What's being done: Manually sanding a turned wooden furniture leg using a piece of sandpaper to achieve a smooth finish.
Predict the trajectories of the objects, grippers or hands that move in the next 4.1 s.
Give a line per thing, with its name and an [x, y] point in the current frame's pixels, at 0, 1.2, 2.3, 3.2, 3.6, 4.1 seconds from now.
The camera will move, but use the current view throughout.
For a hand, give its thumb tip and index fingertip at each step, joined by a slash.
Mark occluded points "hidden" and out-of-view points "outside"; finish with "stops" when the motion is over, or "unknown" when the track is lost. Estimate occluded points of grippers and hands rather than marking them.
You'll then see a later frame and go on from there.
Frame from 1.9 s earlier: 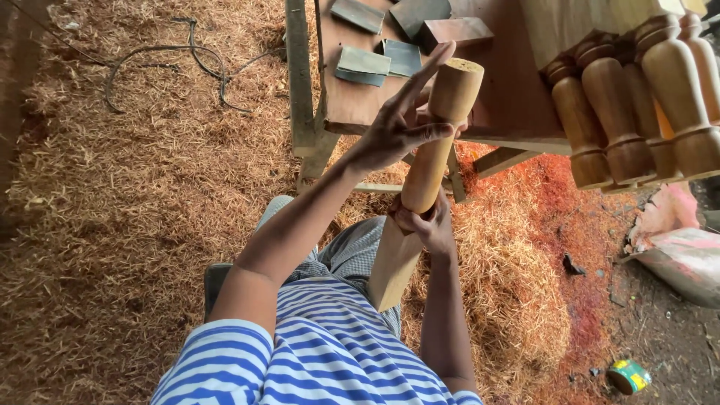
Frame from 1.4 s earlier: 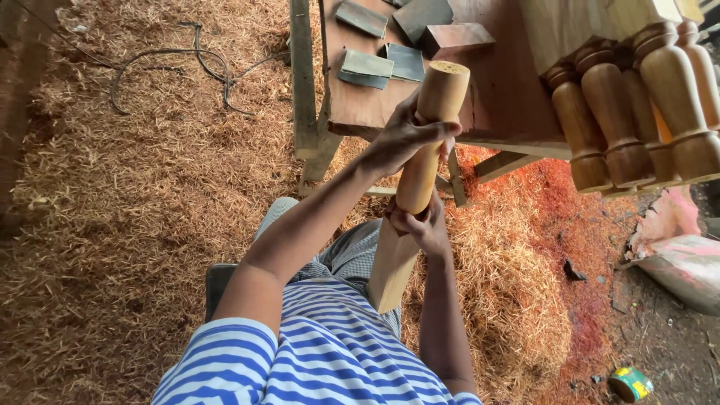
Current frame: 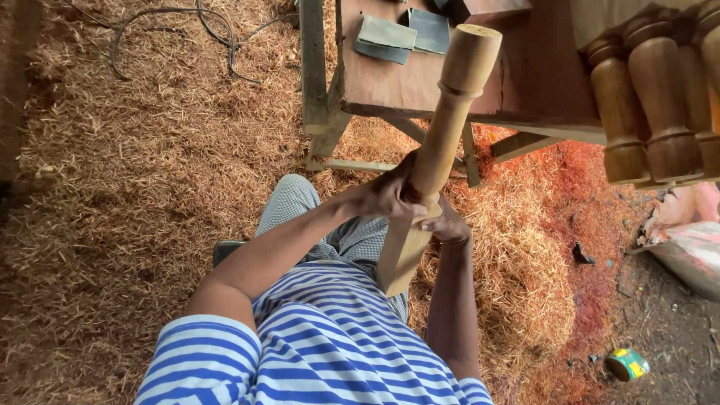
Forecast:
turned wooden furniture leg: [433, 169] [456, 138] [457, 85] [433, 62] stops
folded grey-green sandpaper: [385, 39] [385, 39] [371, 46] [413, 2] [409, 45] [418, 7]
left hand: [429, 214]/[432, 153] [445, 165]/[453, 92] [368, 60]/[368, 59] [436, 30]/[428, 22] [425, 93]/[429, 42] [450, 44]/[437, 40]
right hand: [423, 225]/[414, 178] [452, 198]/[439, 185] [442, 133]/[497, 103] [421, 103]/[471, 50] stops

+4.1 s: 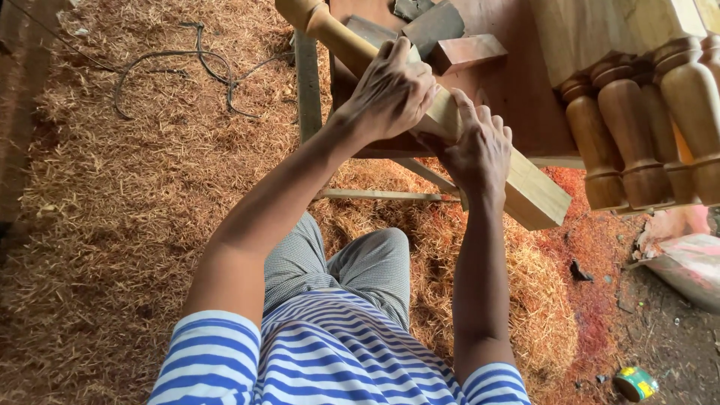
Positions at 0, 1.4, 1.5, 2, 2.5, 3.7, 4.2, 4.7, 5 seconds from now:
turned wooden furniture leg: [425, 104] [421, 92] [420, 90] [423, 97] [421, 96] [417, 99] [417, 100] [412, 106] [412, 109]
folded grey-green sandpaper: [409, 56] [380, 88] [380, 89] [403, 54] [384, 85] [380, 84] [394, 62] [340, 112] [350, 108]
left hand: [439, 85]/[427, 81] [410, 125]/[406, 88] [408, 126]/[405, 90] [433, 81]/[422, 59] [411, 122]/[407, 85] [404, 120]/[402, 88] [421, 97]/[413, 67] [373, 144]/[365, 114] [382, 141]/[373, 106]
right hand: [415, 142]/[458, 92] [458, 123]/[453, 78] [457, 124]/[453, 78] [422, 129]/[451, 86] [417, 128]/[448, 82] [418, 130]/[450, 88] [427, 131]/[446, 92] [405, 130]/[442, 99] [408, 133]/[445, 98]

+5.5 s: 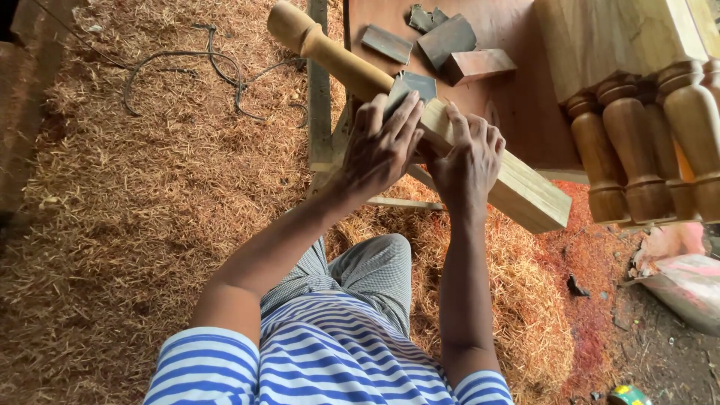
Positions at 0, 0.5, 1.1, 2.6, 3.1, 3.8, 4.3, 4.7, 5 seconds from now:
folded grey-green sandpaper: [399, 97] [387, 114] [391, 106] [387, 107] [410, 75] [392, 51] [382, 87] [402, 44] [373, 74]
left hand: [420, 131]/[418, 99] [407, 153]/[406, 119] [409, 143]/[406, 108] [408, 144]/[406, 111] [428, 107]/[423, 86] [408, 96]/[416, 73] [382, 130]/[403, 95] [401, 89]/[408, 79] [386, 110]/[399, 85]
right hand: [418, 141]/[453, 107] [409, 143]/[452, 107] [414, 141]/[452, 103] [425, 136]/[459, 101] [416, 134]/[452, 103] [401, 139]/[454, 106] [414, 144]/[452, 108] [405, 140]/[453, 108] [417, 141]/[461, 108]

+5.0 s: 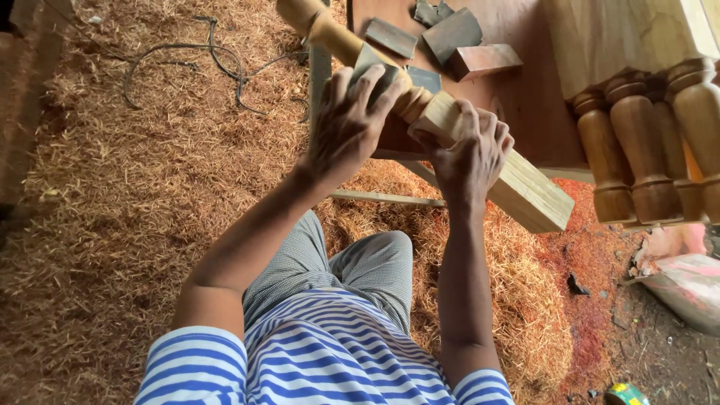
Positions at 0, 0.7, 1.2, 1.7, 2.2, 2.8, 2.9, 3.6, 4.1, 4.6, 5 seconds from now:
turned wooden furniture leg: [426, 109] [413, 98] [414, 105] [415, 102] [414, 102] [414, 103] [413, 103] [415, 101] [418, 100] [414, 103] [408, 108]
folded grey-green sandpaper: [372, 70] [377, 101] [382, 107] [402, 66] [398, 81] [389, 79] [396, 64] [394, 68] [394, 83] [375, 106] [346, 121]
left hand: [385, 106]/[399, 81] [396, 134]/[391, 102] [400, 144]/[398, 112] [421, 102]/[417, 74] [414, 114]/[411, 82] [406, 114]/[404, 83] [411, 101]/[411, 70] [411, 99]/[410, 69] [408, 117]/[407, 87] [390, 140]/[386, 116] [351, 136]/[348, 118]
right hand: [417, 137]/[461, 104] [420, 129]/[445, 92] [416, 134]/[445, 97] [401, 136]/[445, 92] [415, 118]/[442, 88] [420, 134]/[442, 89] [414, 130]/[443, 88] [428, 133]/[443, 88] [427, 127]/[446, 84] [429, 134]/[444, 89] [400, 137]/[435, 98]

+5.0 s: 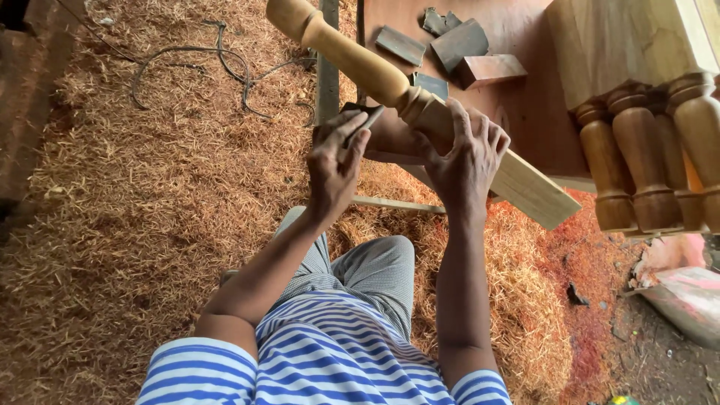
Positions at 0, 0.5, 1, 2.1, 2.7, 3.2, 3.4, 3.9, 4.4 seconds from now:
folded grey-green sandpaper: [362, 120] [397, 110] [394, 117] [396, 114] [392, 122] [399, 105] [407, 99] [396, 106] [392, 112]
left hand: [366, 135]/[364, 117] [410, 149]/[415, 119] [402, 156]/[408, 126] [408, 150]/[409, 119] [395, 157]/[401, 131] [416, 143]/[416, 108] [395, 137]/[421, 105] [416, 137]/[418, 102] [413, 151]/[414, 117]
right hand: [414, 138]/[451, 101] [418, 147]/[446, 116] [405, 149]/[453, 109] [407, 152]/[447, 112] [403, 151]/[448, 113] [419, 150]/[447, 112] [405, 152]/[450, 110] [409, 149]/[450, 112] [413, 154]/[447, 114]

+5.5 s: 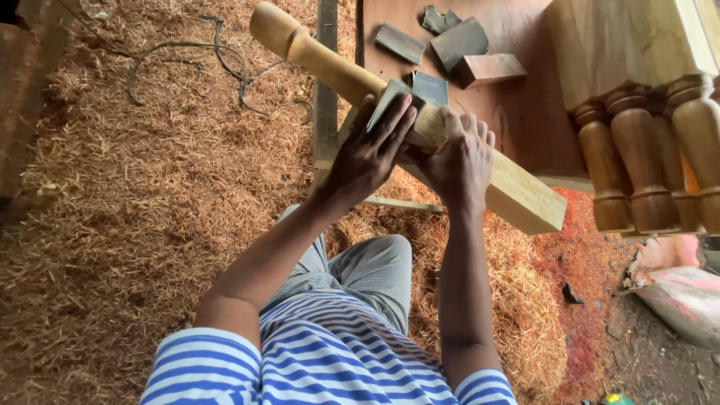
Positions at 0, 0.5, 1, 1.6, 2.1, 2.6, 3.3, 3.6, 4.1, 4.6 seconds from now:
turned wooden furniture leg: [411, 117] [408, 117] [402, 114] [399, 111] [397, 108] [403, 107] [415, 101] stops
folded grey-green sandpaper: [394, 104] [383, 116] [379, 126] [381, 116] [381, 116] [392, 83] [409, 90] [412, 90] [410, 83] [412, 84]
left hand: [399, 141]/[410, 107] [389, 154]/[398, 121] [393, 163]/[395, 129] [388, 150]/[396, 119] [389, 148]/[395, 117] [403, 118]/[409, 85] [416, 124]/[427, 91] [424, 126]/[427, 92] [428, 116]/[428, 86] [423, 117]/[428, 85]
right hand: [400, 151]/[444, 109] [393, 151]/[444, 109] [399, 150]/[444, 108] [397, 147]/[443, 105] [396, 147]/[442, 103] [412, 138]/[444, 102] [419, 128]/[460, 93] [424, 131]/[457, 97] [428, 133]/[458, 99] [440, 131]/[458, 100]

